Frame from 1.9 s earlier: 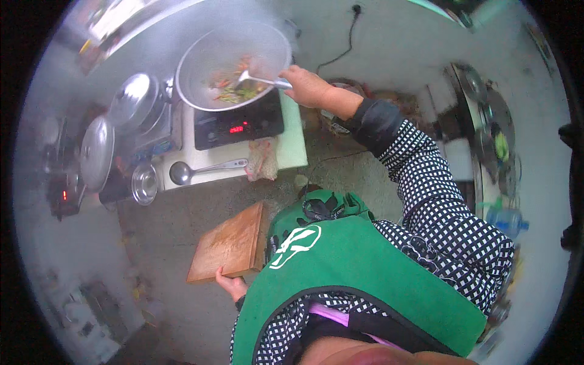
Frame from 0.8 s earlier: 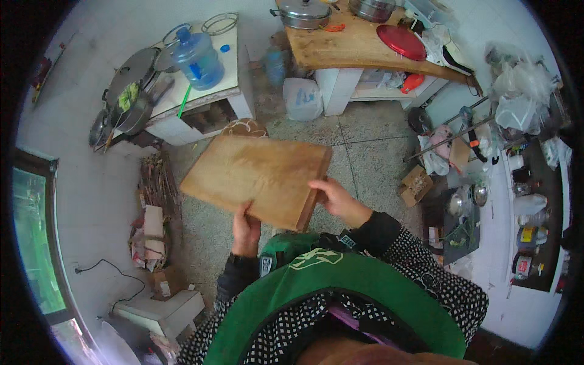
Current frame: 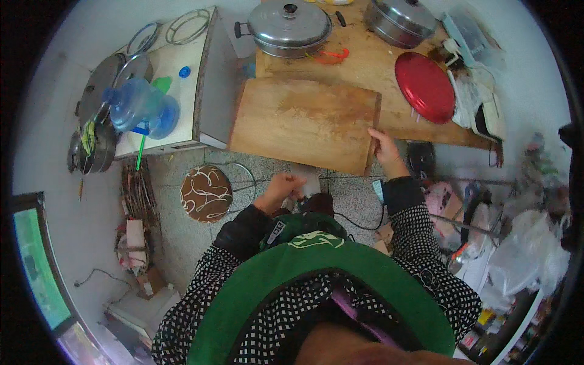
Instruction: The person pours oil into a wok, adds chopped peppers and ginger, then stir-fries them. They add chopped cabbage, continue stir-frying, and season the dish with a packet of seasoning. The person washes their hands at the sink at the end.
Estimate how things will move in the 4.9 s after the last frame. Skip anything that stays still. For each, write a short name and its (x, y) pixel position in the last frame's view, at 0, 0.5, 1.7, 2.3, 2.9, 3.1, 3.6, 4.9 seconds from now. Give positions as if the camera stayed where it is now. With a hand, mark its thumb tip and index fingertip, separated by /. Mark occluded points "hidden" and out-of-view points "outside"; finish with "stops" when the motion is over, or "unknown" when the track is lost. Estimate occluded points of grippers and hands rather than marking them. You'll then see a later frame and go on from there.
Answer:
wooden cutting board: (306, 125) (307, 106) (300, 101) (300, 101) (300, 101) hidden hidden hidden
cleaver with dark handle: (306, 181) (251, 153) (285, 100) (285, 100) hidden hidden hidden hidden
wire skimmer with wooden handle: (88, 146) (88, 146) (88, 146) (89, 144) (95, 140) (78, 166) (85, 309) (116, 344)
pair of blue chopsticks: hidden hidden hidden (93, 140) (76, 144) (67, 165) (80, 258) (85, 309)
large heap of cauliflower florets: (89, 137) (89, 137) (89, 137) (89, 137) (83, 140) (66, 169) (80, 306) (104, 302)
left hand: (302, 180)/(301, 182) (264, 169)/(263, 170) (124, 244)/(120, 242) (84, 197)/(77, 194) (90, 199)/(93, 198) (86, 230)/(87, 228) (116, 326)/(119, 325) (138, 344)/(140, 345)
right hand: (372, 129)/(366, 123) (364, 88)/(366, 89) (124, 197)/(126, 195) (99, 144)/(96, 145) (81, 154)/(79, 152) (72, 173)/(72, 171) (82, 261)/(83, 260) (87, 310)/(86, 310)

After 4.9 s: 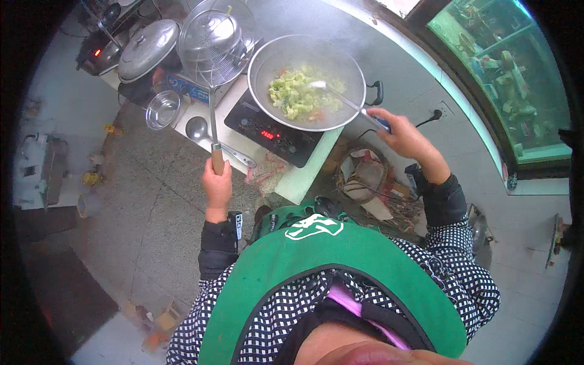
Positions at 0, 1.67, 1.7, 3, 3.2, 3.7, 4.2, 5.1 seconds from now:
metal spatula: (339, 97) (323, 85) (325, 84) (315, 73) (310, 80) (333, 46) (351, 89) (326, 69)
wire skimmer with wooden handle: (213, 59) (225, 10) (225, 9) (230, 10) (228, 10) (236, 5) (238, 4) (234, 2)
pair of blue chopsticks: (381, 123) (361, 102) (359, 100) (364, 93) (373, 106) (366, 74) (420, 100) (357, 80)
left hand: (228, 161)/(221, 158) (248, 77)/(243, 72) (249, 78)/(244, 73) (248, 85)/(244, 81) (248, 86)/(244, 82) (250, 85)/(246, 80) stops
right hand: (380, 132)/(370, 114) (363, 108)/(356, 98) (355, 106)/(350, 97) (355, 99)/(348, 96) (366, 113)/(355, 105) (360, 77)/(355, 66) (398, 106)/(382, 97) (346, 86)/(344, 85)

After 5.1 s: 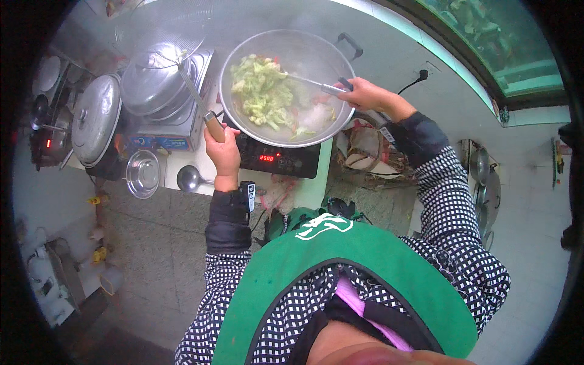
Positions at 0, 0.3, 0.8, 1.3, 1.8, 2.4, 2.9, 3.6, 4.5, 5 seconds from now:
metal spatula: (310, 82) (313, 95) (317, 64) (358, 97) (322, 64) (303, 109) (322, 120) hidden hidden hidden
wire skimmer with wooden handle: (168, 44) (166, 45) (165, 39) (165, 39) (166, 35) (178, 33) (304, 21) (456, 145) (445, 165) (434, 169)
pair of blue chopsticks: (348, 86) (388, 110) (395, 95) (436, 87) (384, 100) (361, 134) (347, 145) (412, 184) (440, 215) (453, 224)
steel pot with black handles: hidden hidden hidden hidden (476, 217) (476, 217) (476, 217) (476, 217) (447, 157) (453, 151)
left hand: (228, 127)/(222, 123) (228, 128)/(221, 124) (226, 126)/(218, 120) (226, 124)/(217, 119) (220, 122)/(211, 116) (210, 126)/(197, 117) (323, 145)/(319, 150) (400, 190)/(400, 187) (437, 134)/(428, 134) (436, 130)/(430, 132)
right hand: (338, 97)/(332, 93) (384, 119)/(369, 104) (361, 86)/(351, 73) (409, 96)/(389, 89) (357, 91)/(351, 80) (331, 138)/(327, 129) (339, 145)/(343, 144) (409, 177)/(408, 181) (435, 200)/(438, 200) (440, 214)/(444, 208)

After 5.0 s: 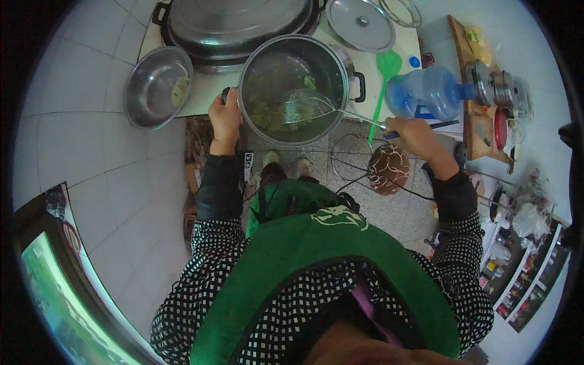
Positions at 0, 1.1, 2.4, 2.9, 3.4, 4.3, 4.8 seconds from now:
wire skimmer with wooden handle: (310, 108) (305, 96) (283, 87) (294, 76) (294, 72) (180, 343) outside
pair of blue chopsticks: (421, 129) (346, 151) (361, 145) (373, 150) (375, 153) (305, 323) outside
steel pot with black handles: (294, 90) (303, 86) (286, 83) (286, 83) (370, 85) stops
scoop of cauliflower florets: (281, 111) (298, 100) (273, 78) (289, 67) (283, 69) (167, 336) outside
left hand: (231, 89)/(235, 104) (289, 105)/(288, 114) (209, 100)/(212, 109) (221, 98)/(227, 102) (210, 116)/(220, 122) (244, 305)/(247, 302) (216, 342)/(218, 340)
right hand: (396, 139)/(389, 125) (351, 153)/(356, 148) (348, 151)/(351, 148) (358, 147)/(367, 148) (356, 146)/(358, 144) (279, 330)/(277, 320) outside

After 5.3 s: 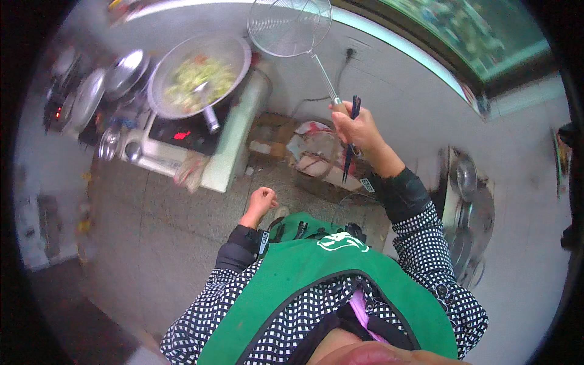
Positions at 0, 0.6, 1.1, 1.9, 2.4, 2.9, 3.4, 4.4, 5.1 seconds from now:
wire skimmer with wooden handle: (294, 29) (442, 199) (423, 222) (422, 230) (413, 230) (407, 226) (410, 231) (413, 231) (414, 234)
pair of blue chopsticks: (351, 137) (436, 266) (433, 280) (437, 292) (441, 286) (417, 277) (417, 283) (395, 272) (391, 273)
steel pot with black handles: (459, 251) (459, 251) (397, 215) (399, 226) (401, 228) (405, 230) (407, 230) (419, 226) (424, 233)
small scoop of cauliflower florets: hidden hidden (421, 221) (421, 221) (421, 221) (420, 217) (426, 221) (420, 226) (420, 236)
left hand: (272, 191)/(273, 195) (356, 191)/(353, 190) (404, 186)/(392, 186) (408, 191)/(401, 197) (414, 192)/(405, 194) (427, 200)/(419, 198) (425, 197)/(416, 196) (406, 211)/(401, 217) (408, 224)/(401, 231)
right hand: (335, 113)/(330, 112) (428, 263)/(430, 259) (426, 266)/(428, 262) (425, 283)/(432, 274) (428, 281)/(433, 272) (410, 274)/(411, 279) (410, 279)/(410, 286) (391, 270)/(386, 273) (390, 270)/(383, 269)

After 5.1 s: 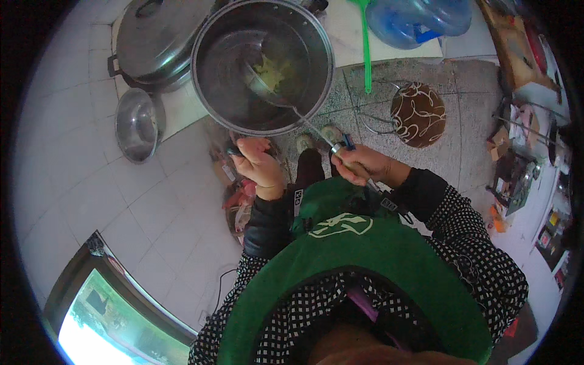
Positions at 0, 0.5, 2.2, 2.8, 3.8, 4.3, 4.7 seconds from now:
wire skimmer with wooden handle: (268, 89) (282, 50) (183, 84) (161, 158) (181, 142) (174, 159) (174, 204)
pair of blue chopsticks: (350, 145) (347, 125) (302, 127) (242, 84) (208, 52) (182, 41) (220, 92)
steel pot with black handles: (263, 67) (270, 56) (220, 68) stops
small scoop of cauliflower florets: (272, 73) (286, 29) (172, 81) (157, 145) (162, 144) (169, 148) (174, 193)
left hand: (240, 141)/(257, 148) (229, 125)/(245, 133) (241, 117)/(249, 116) (219, 199)/(226, 197) (223, 193)/(231, 192) (211, 206)/(218, 206) (212, 234)/(217, 232)
right hand: (341, 153)/(337, 165) (334, 131)/(342, 136) (286, 144)/(299, 138) (255, 86)/(259, 80) (217, 70)/(220, 65) (175, 55)/(197, 53) (233, 97)/(223, 97)

